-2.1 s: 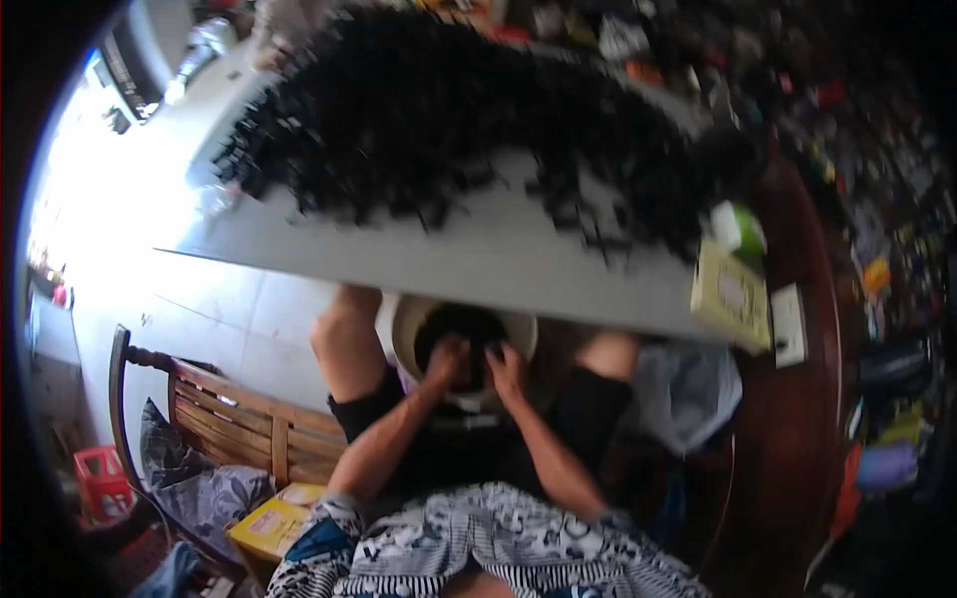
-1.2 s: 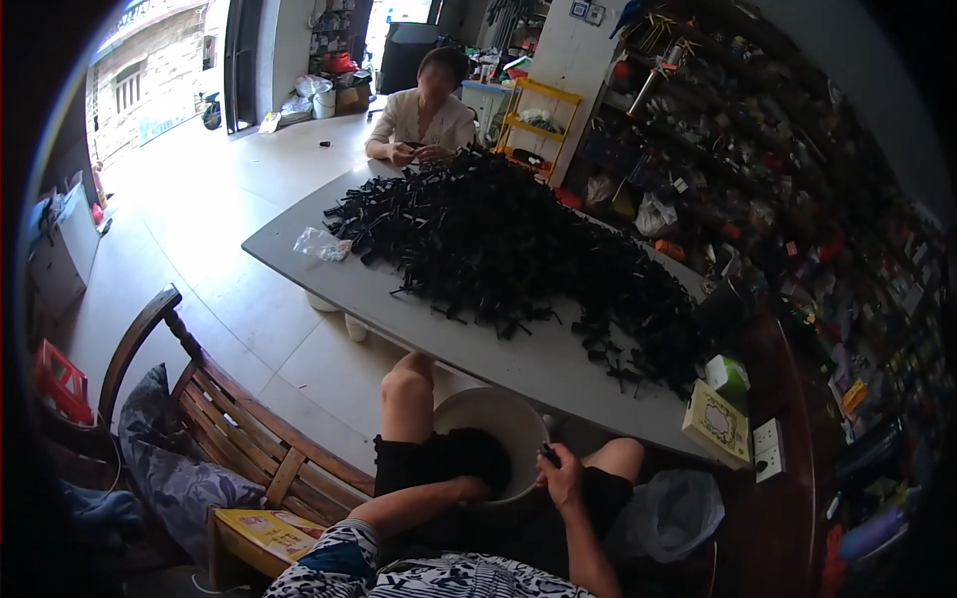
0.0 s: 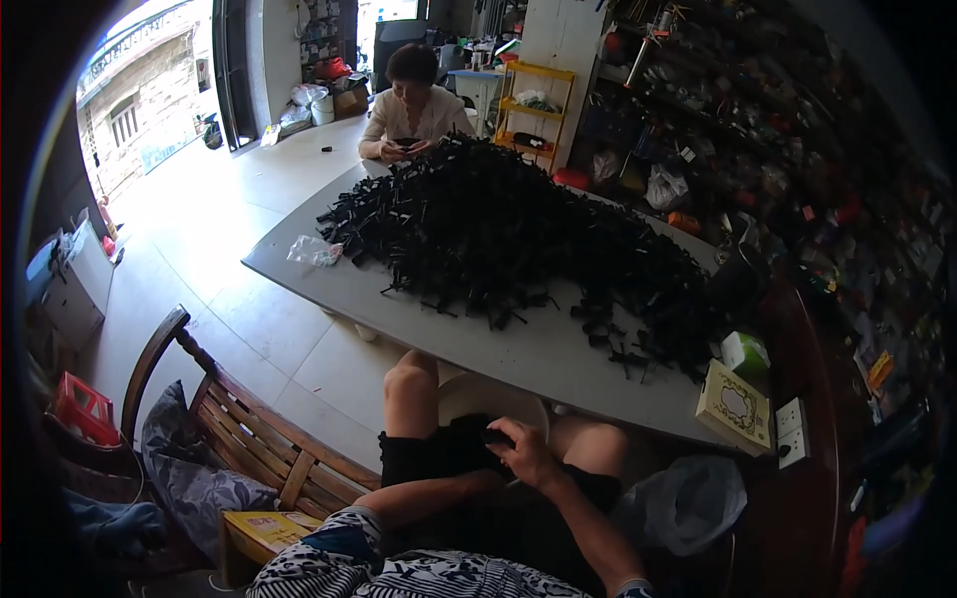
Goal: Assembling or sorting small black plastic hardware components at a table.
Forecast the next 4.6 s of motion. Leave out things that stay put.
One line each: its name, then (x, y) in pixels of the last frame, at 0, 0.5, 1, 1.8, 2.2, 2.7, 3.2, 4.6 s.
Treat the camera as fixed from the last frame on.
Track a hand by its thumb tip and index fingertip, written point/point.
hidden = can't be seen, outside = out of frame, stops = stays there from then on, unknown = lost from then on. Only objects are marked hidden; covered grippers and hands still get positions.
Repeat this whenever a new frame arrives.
small black plastic part: (498, 438) (498, 443) (509, 443) (518, 450) stops
left hand: (506, 491)/(507, 488) (513, 489)/(518, 485) (506, 471)/(514, 467) (507, 448)/(512, 445) (512, 451)/(518, 451) (510, 461)/(518, 447) (511, 451)/(505, 447) (503, 444)/(504, 452)
right hand: (491, 444)/(491, 430) (490, 445)/(487, 437) (500, 442)/(508, 432) (532, 445)/(523, 446) (525, 457)/(525, 451) (515, 454)/(519, 450) (514, 453)/(514, 449) (505, 455)/(507, 445)

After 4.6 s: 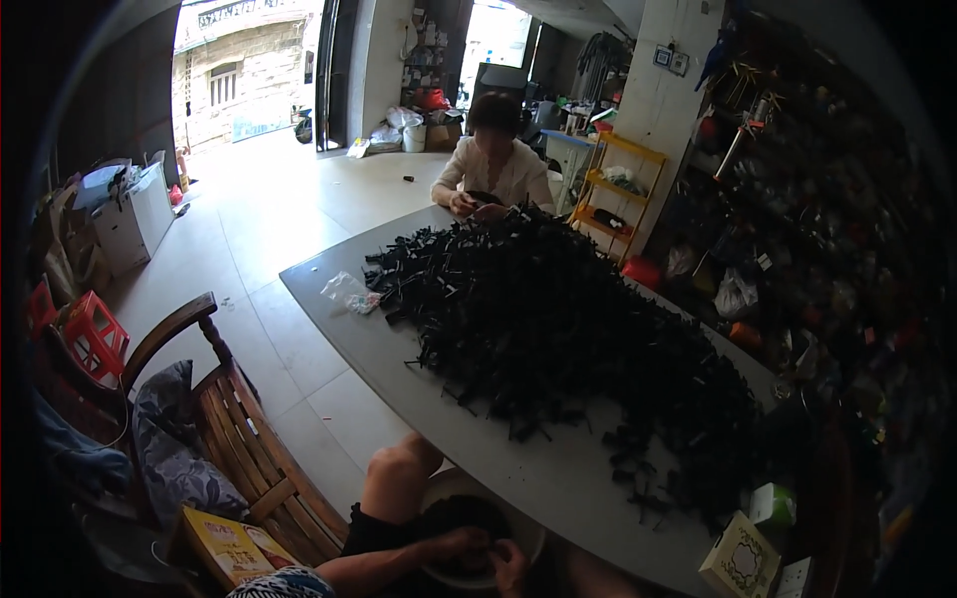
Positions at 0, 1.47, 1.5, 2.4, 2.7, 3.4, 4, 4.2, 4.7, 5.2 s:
bunch of black plastic parts: hidden (633, 443) (633, 443) (625, 435) (630, 427) (642, 416) (576, 498) (510, 552) (495, 546) (485, 554)
left hand: (490, 539)/(489, 546) (489, 538)/(489, 537) (491, 532)/(491, 531) (480, 548)/(487, 544) (486, 559)/(493, 555) (487, 557)/(492, 559) (482, 549)/(485, 548) (491, 525)/(495, 531) (491, 541)/(494, 531) (481, 546)/(485, 540)
right hand: (489, 549)/(495, 540) (492, 554)/(502, 546) (495, 552)/(505, 543) (603, 440)/(629, 412) (623, 442)/(629, 422) (640, 417)/(648, 407) (561, 499)/(562, 489) (494, 552)/(498, 550) (480, 544)/(483, 546) (468, 554)/(473, 552)

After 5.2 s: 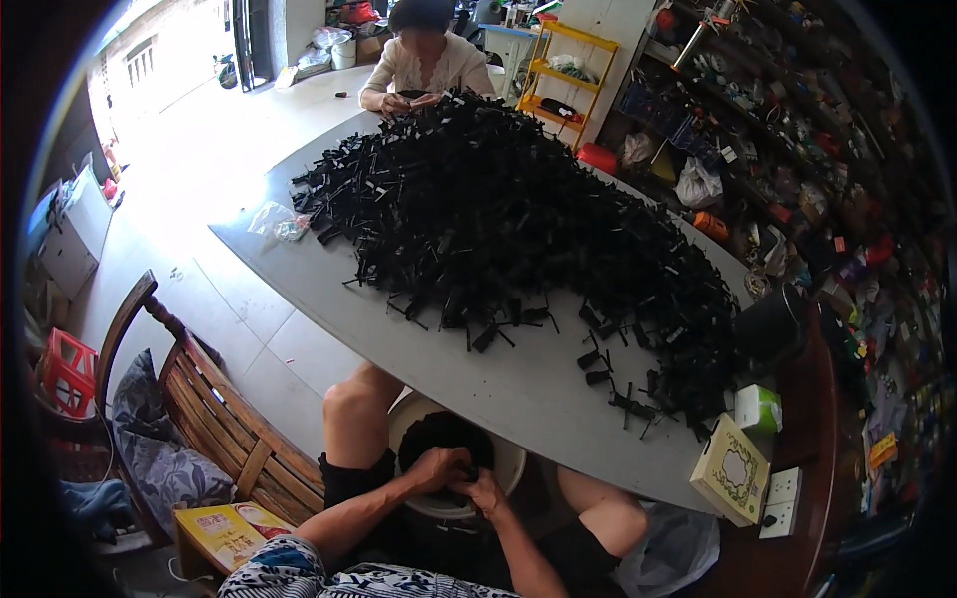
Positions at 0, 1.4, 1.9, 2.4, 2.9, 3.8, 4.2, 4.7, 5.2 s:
bunch of black plastic parts: (468, 481) (486, 485) (494, 486) (489, 484) (486, 481) (482, 475) (490, 473) stops
left hand: (463, 474)/(465, 467) (465, 450)/(470, 446) (472, 456)/(477, 453) (476, 464)/(481, 460) (472, 462)/(474, 462) (471, 464)/(473, 463) (478, 459)/(472, 455) (474, 472)/(483, 460) (474, 465)/(477, 464)
right hand: (451, 485)/(456, 482) (490, 464)/(490, 466) (500, 464)/(499, 466) (482, 470)/(486, 470) (480, 466)/(480, 467) (469, 472)/(476, 472) (473, 469)/(476, 469) (495, 462)/(497, 459) (490, 469)/(488, 468)

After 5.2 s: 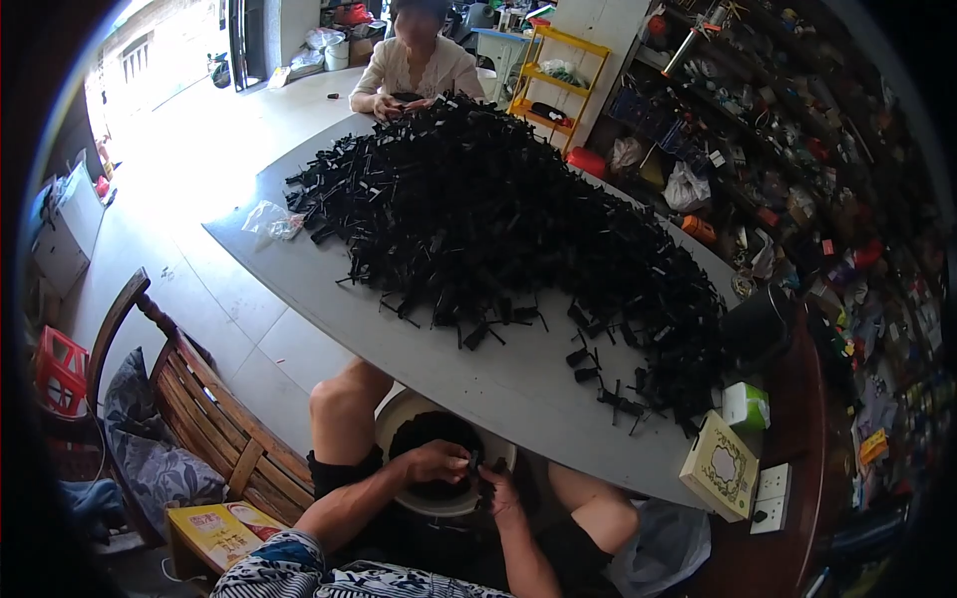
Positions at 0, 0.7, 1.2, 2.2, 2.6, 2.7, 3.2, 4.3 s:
right hand: (480, 466)/(479, 466) (471, 468)/(472, 461) (459, 472)/(465, 465) (482, 460)/(478, 461) (475, 460)/(470, 464) (483, 457)/(479, 461) (482, 462)/(478, 465) (461, 476)/(466, 469)

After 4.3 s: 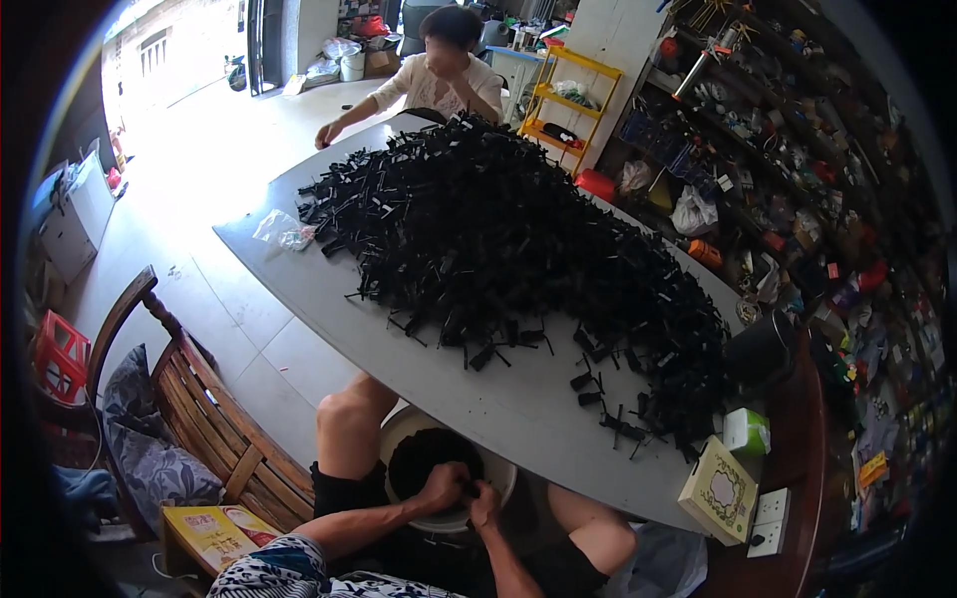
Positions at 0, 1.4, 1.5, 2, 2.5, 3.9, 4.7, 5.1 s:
right hand: (461, 493)/(466, 486) (472, 481)/(474, 478) (469, 483)/(473, 479) (469, 480)/(471, 479) (484, 475)/(467, 489) (466, 483)/(468, 487) (481, 480)/(484, 484) (478, 484)/(473, 484)

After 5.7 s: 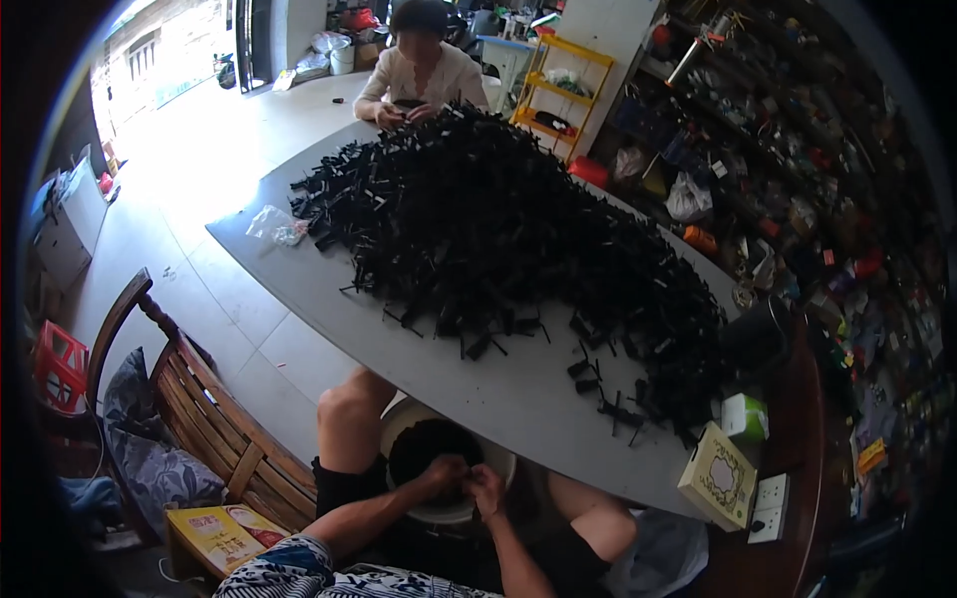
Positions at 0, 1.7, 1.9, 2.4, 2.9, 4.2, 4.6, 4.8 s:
right hand: (465, 481)/(468, 473) (489, 470)/(491, 465) (478, 480)/(475, 476) (461, 485)/(465, 481) (466, 486)/(466, 478) (462, 483)/(466, 472) (461, 485)/(470, 485) (465, 483)/(474, 483)

